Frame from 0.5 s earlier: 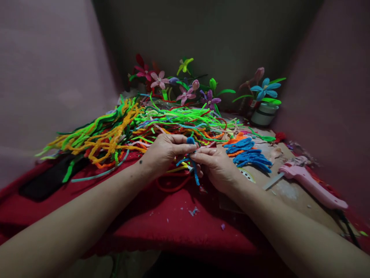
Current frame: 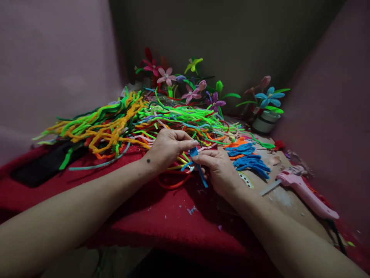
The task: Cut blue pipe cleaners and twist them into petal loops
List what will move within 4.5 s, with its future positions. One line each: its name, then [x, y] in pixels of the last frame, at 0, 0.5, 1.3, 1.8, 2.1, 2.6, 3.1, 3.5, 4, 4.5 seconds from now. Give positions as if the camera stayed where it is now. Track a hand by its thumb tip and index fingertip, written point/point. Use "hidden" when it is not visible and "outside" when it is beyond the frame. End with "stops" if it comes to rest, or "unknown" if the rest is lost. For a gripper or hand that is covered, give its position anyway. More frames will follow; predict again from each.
short blue pipe cleaner with petal loop: [195, 159] [194, 161] [205, 146] [207, 145] [206, 142] [202, 150] [200, 150] stops
left hand: [200, 144]/[195, 150] [198, 147]/[193, 149] [203, 155]/[204, 150] [191, 131]/[194, 142] [204, 151]/[201, 153] [205, 152]/[200, 162] [202, 153]/[198, 157] [200, 150]/[194, 156] [200, 152]/[196, 158] [200, 153]/[196, 157]
right hand: [194, 159]/[200, 168] [193, 163]/[201, 171] [203, 147]/[207, 156] [203, 146]/[209, 155] [204, 145]/[208, 151] [210, 140]/[204, 141] [207, 142]/[205, 144] [205, 144]/[207, 148] [207, 143]/[208, 142] [205, 143]/[203, 146]

